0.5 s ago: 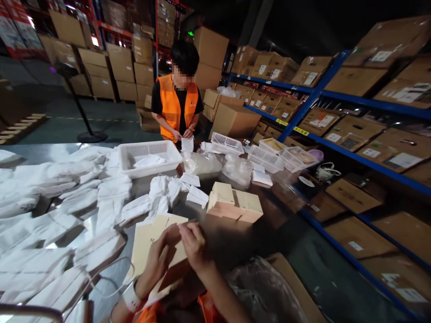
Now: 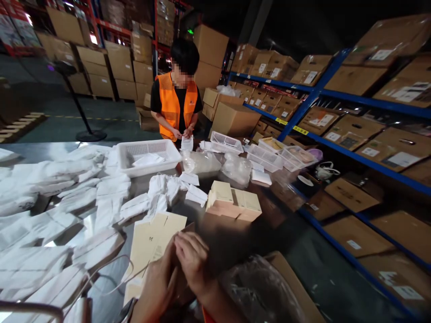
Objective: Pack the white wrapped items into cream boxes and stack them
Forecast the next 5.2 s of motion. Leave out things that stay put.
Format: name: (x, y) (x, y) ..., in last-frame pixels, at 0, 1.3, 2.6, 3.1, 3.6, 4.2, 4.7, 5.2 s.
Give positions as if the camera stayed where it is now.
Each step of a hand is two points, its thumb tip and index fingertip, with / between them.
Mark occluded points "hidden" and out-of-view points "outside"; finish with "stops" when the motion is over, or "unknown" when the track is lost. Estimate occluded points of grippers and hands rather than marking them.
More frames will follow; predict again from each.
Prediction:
cream cardboard box: (179, 278) (182, 300) (185, 313) (249, 201) (240, 198) stops
cream cardboard box: (152, 242) (152, 242) (152, 242) (152, 242) (156, 247) (166, 257) (171, 271) (184, 270)
left hand: (183, 264)/(179, 244) (180, 262)/(185, 246) (183, 282)/(191, 281) unknown
right hand: (179, 242)/(170, 238) (216, 247)/(210, 250) (191, 286)/(188, 284) (248, 207)/(261, 205) (236, 209)/(238, 205) (186, 238)/(180, 218) (184, 243)/(191, 219) (199, 232)/(204, 219)

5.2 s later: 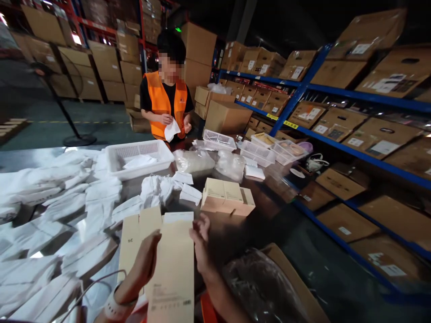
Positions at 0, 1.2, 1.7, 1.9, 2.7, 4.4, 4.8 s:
cream cardboard box: (172, 267) (192, 273) (196, 278) (197, 285) (188, 283) hidden (134, 214)
white wrapped item: (191, 194) (191, 194) (191, 194) (191, 194) (191, 194) (189, 192) (182, 195)
left hand: (161, 235)/(163, 232) (181, 251)/(185, 222) (185, 258)/(187, 228) (186, 262)/(188, 231) (172, 253)/(184, 253) unknown
right hand: (191, 229)/(196, 217) (192, 220)/(183, 218) (194, 223)/(186, 224) (192, 227)/(185, 230) (214, 238)/(215, 227) (189, 198)/(188, 194) (186, 205)/(182, 203)

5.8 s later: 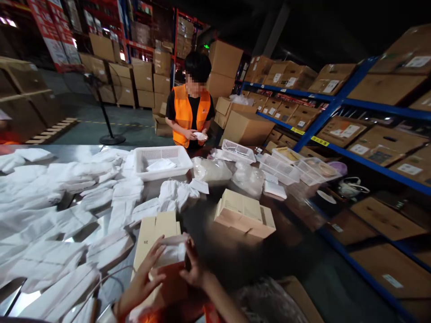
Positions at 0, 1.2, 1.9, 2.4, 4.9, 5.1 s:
cream cardboard box: (170, 271) (183, 272) (199, 295) outside (271, 216) (271, 216)
cream cardboard box: (154, 233) (154, 233) (154, 233) (154, 233) (181, 285) (193, 283)
left hand: (165, 275)/(165, 249) (180, 247)/(183, 233) (198, 269)/(201, 249) (203, 284)/(205, 266) (176, 270)/(176, 249) (191, 304)/(191, 266)
right hand: (177, 265)/(180, 243) (188, 240)/(180, 235) (235, 255)/(226, 255) (224, 275)/(223, 261) (208, 286)/(211, 270) (205, 276)/(210, 271)

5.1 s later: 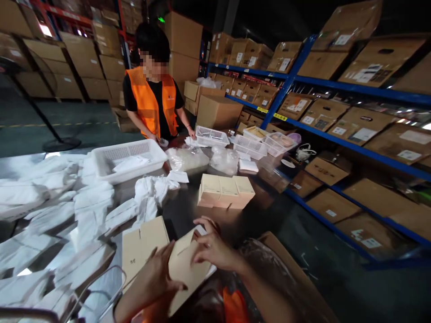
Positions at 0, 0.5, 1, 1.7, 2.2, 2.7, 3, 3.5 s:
cream cardboard box: (185, 265) (181, 269) (180, 270) (185, 267) (182, 272) (183, 282) (180, 287) (179, 291)
left hand: (182, 283)/(178, 252) (161, 241)/(166, 242) (163, 235)/(160, 226) (172, 252)/(172, 224) (168, 243)/(167, 222) (174, 245)/(179, 247) (165, 261)/(173, 255) (169, 262)/(175, 254)
right hand: (192, 255)/(195, 250) (199, 228)/(191, 226) (183, 227)/(186, 218) (178, 225)/(169, 221) (222, 222)/(217, 224) (201, 233)/(200, 223) (196, 240)/(191, 224) (185, 260)/(180, 255)

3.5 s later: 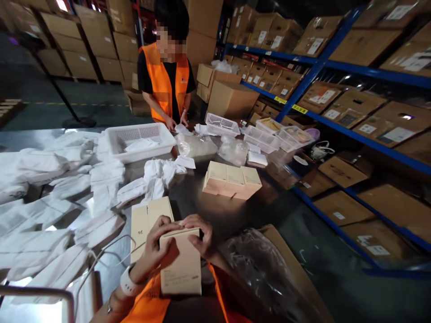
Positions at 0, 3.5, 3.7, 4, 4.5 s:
cream cardboard box: (181, 262) (165, 240) (168, 245) (166, 257) (174, 253)
white wrapped item: (155, 189) (166, 228) hidden hidden hidden
left hand: (174, 235)/(179, 229) (151, 240)/(155, 229) (160, 244)/(166, 234) (157, 242)/(153, 233) (169, 230)/(172, 211)
right hand: (189, 235)/(184, 231) (170, 239)/(171, 224) (170, 244)/(171, 237) (175, 238)/(183, 225) (167, 216)/(160, 213)

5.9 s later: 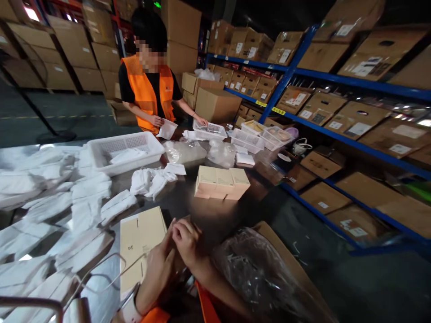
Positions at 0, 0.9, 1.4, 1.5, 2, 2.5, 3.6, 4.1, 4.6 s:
cream cardboard box: (178, 278) (184, 265) (184, 275) (184, 278) (176, 280) (176, 281) (210, 170) stops
cream cardboard box: (141, 244) (141, 244) (141, 244) (141, 244) (141, 244) (141, 244) (153, 245) (170, 256) (160, 246)
left hand: (173, 245)/(177, 225) (175, 244)/(176, 226) (179, 252)/(182, 235) (179, 252)/(182, 237) (172, 262)/(174, 255) (172, 264)/(178, 260) (135, 232)/(137, 225) (159, 239)/(163, 231) (170, 236)/(165, 222)
right hand: (178, 224)/(170, 232) (204, 223)/(198, 224) (215, 230)/(213, 224) (203, 237)/(202, 224) (185, 273)/(181, 255) (183, 267)/(181, 266) (175, 213)/(178, 193) (189, 243)/(186, 230) (174, 231)/(179, 210)

